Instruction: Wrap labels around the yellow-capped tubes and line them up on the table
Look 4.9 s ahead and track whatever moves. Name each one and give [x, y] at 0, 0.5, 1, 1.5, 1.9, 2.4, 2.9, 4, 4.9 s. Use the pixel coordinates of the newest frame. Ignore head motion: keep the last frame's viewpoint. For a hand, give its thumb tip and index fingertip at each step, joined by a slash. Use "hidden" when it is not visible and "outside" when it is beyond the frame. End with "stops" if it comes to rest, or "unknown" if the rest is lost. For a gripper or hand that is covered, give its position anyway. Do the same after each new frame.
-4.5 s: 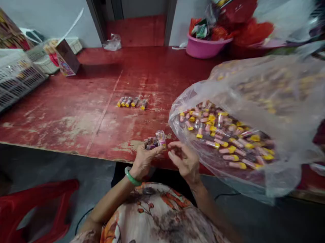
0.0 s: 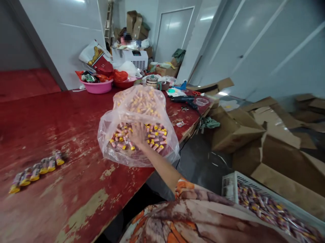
stack of printed labels: outside outside [12, 239] [16, 198] [26, 194] [11, 208] [9, 208] [32, 195] [32, 196]
yellow-capped tube: hidden hidden [97, 150] [63, 177] [59, 189] hidden hidden hidden [55, 189]
right hand: [129, 131]/[130, 127] [134, 138]/[130, 133] [100, 152]/[99, 148] [59, 172]/[55, 173] [45, 189]/[53, 190] [54, 205]/[50, 208] [55, 212]/[53, 210] unknown

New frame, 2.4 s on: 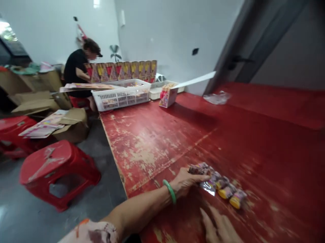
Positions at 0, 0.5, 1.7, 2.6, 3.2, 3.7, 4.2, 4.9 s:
stack of printed labels: [201, 177] [202, 177] [213, 188] [210, 188] [209, 187] [215, 193] [220, 195] [223, 200]
yellow-capped tube: hidden hidden hidden [233, 225] [232, 225] [234, 221] [235, 211] [240, 214]
left hand: [212, 177]/[210, 173] [214, 178]/[211, 174] [229, 193]/[222, 189] [228, 193]/[221, 191] [226, 189]/[218, 190] [234, 202]/[225, 200] [242, 208]/[234, 207] [246, 216]/[238, 213]
right hand: [207, 216]/[201, 206] [207, 228]/[203, 216] unknown

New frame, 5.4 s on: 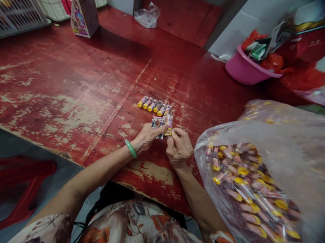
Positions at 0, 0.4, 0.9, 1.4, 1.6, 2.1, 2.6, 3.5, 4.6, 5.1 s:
stack of printed labels: [158, 124] [158, 124] [156, 123] [152, 123] [156, 123] [164, 124] [165, 126] [165, 129] [156, 125] [155, 125]
yellow-capped tube: [169, 126] [168, 125] [165, 122] [176, 109] stops
yellow-capped tube: hidden hidden hidden hidden hidden hidden [192, 155] [177, 144] [182, 140] [177, 138]
left hand: [170, 126]/[167, 126] [170, 125]/[166, 126] [169, 123]/[165, 126] [159, 122]/[161, 122] [161, 125]/[163, 122] [169, 127]/[171, 125] unknown
right hand: [171, 136]/[168, 132] [170, 136]/[167, 131] [165, 132]/[166, 128] [175, 110]/[176, 112] [179, 115]/[181, 114] [223, 151]/[221, 145] [194, 159]/[195, 159] [174, 138]/[173, 135] [181, 142]/[185, 139] [177, 142]/[181, 139]

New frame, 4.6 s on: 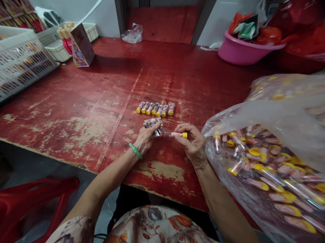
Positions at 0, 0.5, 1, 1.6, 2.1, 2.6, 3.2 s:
yellow-capped tube: [177, 134] [171, 133] [168, 132] [169, 126] stops
left hand: [162, 121]/[158, 122] [161, 121]/[159, 123] [161, 120]/[159, 123] [170, 128]/[168, 126] [171, 130]/[169, 127] stops
right hand: [176, 136]/[180, 133] [172, 136]/[174, 133] [167, 137]/[169, 133] [173, 135]/[174, 131] [175, 136]/[172, 132] [175, 137]/[170, 133] [175, 133]/[175, 128]

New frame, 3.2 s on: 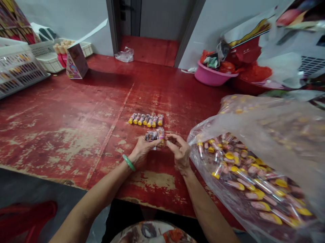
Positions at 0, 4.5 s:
stack of printed labels: [151, 137] [156, 177]
yellow-capped tube: [161, 136] [157, 123]
left hand: [164, 140]/[161, 138] [168, 179]/[161, 171]
right hand: [166, 141]/[165, 137] [170, 189]/[175, 183]

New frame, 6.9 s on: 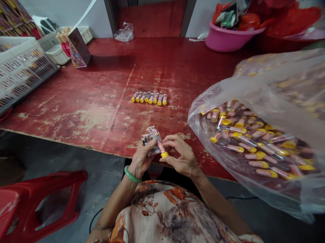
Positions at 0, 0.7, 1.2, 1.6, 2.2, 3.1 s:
stack of printed labels: [149, 142] [152, 147] [151, 146] [152, 146] [152, 146] [143, 140]
yellow-capped tube: [160, 145] [161, 140] [160, 141] [161, 141] [161, 141] [171, 104]
left hand: [157, 138]/[155, 139] [162, 145]/[162, 145] [162, 147]/[162, 145] [164, 149]/[164, 146] [164, 149]/[163, 146] [151, 133]/[152, 136]
right hand: [162, 156]/[163, 146] [162, 147]/[165, 141] [167, 150]/[162, 143] [169, 150]/[163, 142] [169, 151]/[165, 141] [170, 104]/[172, 103]

